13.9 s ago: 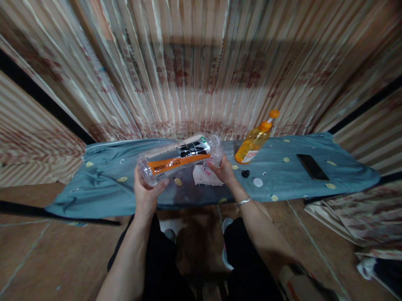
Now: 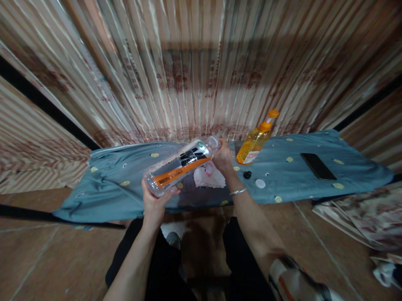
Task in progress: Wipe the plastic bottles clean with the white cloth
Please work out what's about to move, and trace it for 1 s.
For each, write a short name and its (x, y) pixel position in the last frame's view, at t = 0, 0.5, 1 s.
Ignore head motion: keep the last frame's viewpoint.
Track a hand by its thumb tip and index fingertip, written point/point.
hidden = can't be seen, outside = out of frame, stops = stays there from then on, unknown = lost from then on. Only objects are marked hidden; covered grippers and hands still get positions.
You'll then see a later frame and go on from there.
left hand: (177, 187)/(155, 174) (172, 183)/(159, 176) (169, 181)/(163, 177)

